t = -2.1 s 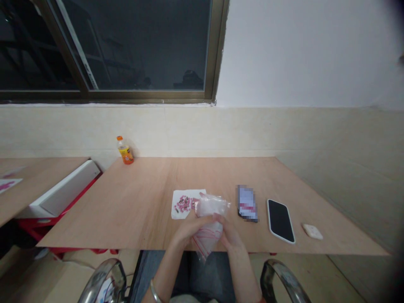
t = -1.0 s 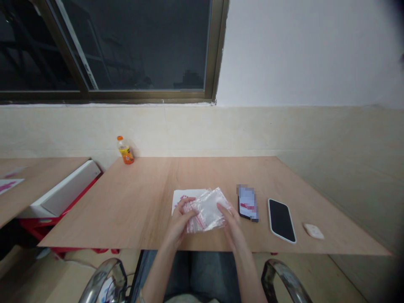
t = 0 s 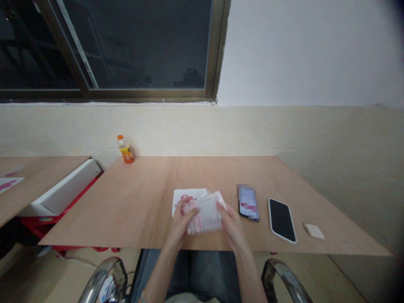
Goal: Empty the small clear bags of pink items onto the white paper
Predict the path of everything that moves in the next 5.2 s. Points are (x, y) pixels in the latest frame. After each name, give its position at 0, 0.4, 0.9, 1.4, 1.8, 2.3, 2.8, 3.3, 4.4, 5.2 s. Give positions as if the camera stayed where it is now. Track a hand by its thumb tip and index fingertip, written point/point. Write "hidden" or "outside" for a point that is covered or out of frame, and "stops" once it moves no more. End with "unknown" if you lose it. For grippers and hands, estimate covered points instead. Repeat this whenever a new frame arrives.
stack of small clear zip bags: (205, 214) (203, 214) (202, 227) (198, 224) (199, 229) (201, 233) (200, 234) (193, 229) (182, 215) (193, 218)
right hand: (218, 204)/(212, 198) (216, 204)/(212, 201) (210, 217)/(214, 208) (209, 215)/(212, 209) (209, 215)/(209, 213) (214, 214)/(210, 218) (212, 213)/(209, 226) (209, 213)/(203, 222) (189, 219)/(193, 202) (206, 206)/(203, 197)

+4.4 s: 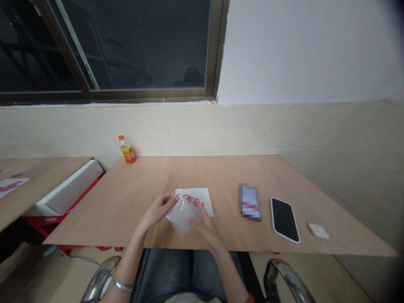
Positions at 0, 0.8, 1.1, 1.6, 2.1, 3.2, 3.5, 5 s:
stack of small clear zip bags: (183, 215) (194, 218) (189, 214) (187, 214) (188, 215) (188, 227) (187, 226) (156, 206)
left hand: (180, 198)/(180, 204) (188, 207)/(190, 204) (181, 203)/(183, 204) (179, 203)/(182, 200) (182, 210)/(181, 206) (180, 236)/(179, 228) (182, 235)/(182, 224) (155, 214)/(149, 206)
right hand: (190, 219)/(194, 202) (207, 206)/(203, 196) (206, 207)/(200, 202) (199, 213)/(201, 213) (201, 214)/(201, 200) (195, 229)/(197, 209) (196, 219)/(199, 208) (153, 193)/(154, 188)

